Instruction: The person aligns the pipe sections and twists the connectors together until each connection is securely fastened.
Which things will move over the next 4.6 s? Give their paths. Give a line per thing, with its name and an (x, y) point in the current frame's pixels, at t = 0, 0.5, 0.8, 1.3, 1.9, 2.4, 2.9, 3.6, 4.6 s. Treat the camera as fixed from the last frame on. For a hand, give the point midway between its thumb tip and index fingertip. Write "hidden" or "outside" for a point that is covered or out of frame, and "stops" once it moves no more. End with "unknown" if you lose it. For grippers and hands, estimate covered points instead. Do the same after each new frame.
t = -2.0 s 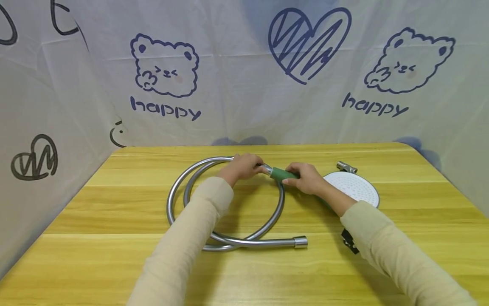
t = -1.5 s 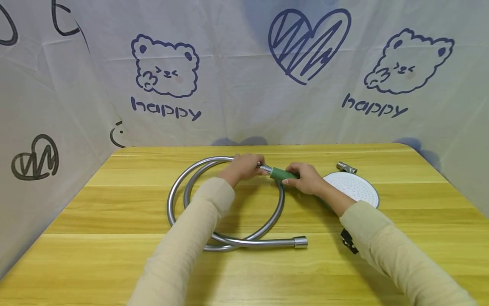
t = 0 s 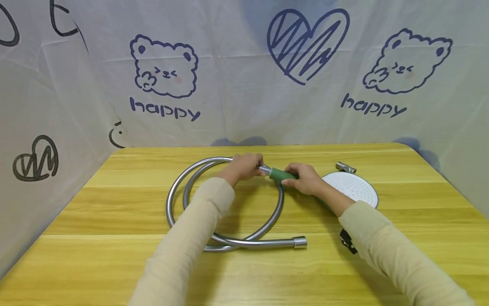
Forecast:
right hand: (280, 176) (279, 176) (280, 176) (279, 176) (279, 176) (280, 175) (282, 175) (282, 173) (319, 162)

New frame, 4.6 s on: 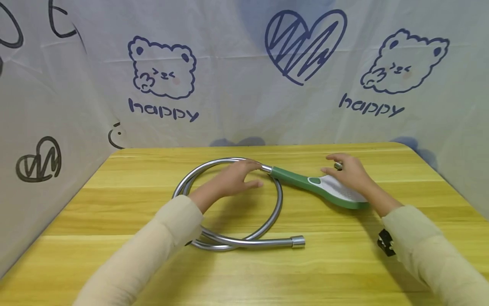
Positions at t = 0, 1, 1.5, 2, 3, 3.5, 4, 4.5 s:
left hand: (260, 174) (275, 220) (281, 245) (280, 245) (284, 242) (287, 240) stops
right hand: (318, 163) (337, 159) (339, 163) (338, 166) (341, 166) (339, 159) (337, 159) (336, 166)

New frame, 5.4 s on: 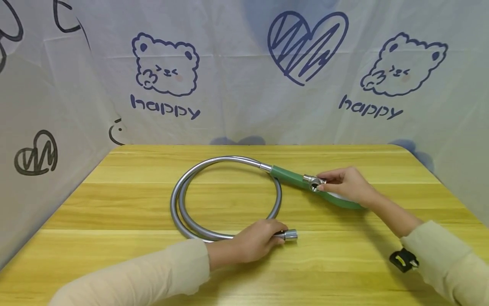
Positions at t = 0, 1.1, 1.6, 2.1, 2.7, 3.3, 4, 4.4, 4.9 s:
small metal angle valve: (314, 182) (301, 208) (300, 222) (300, 231) stops
left hand: (283, 231) (272, 232) stops
right hand: (312, 180) (300, 205) (298, 217) (298, 226) stops

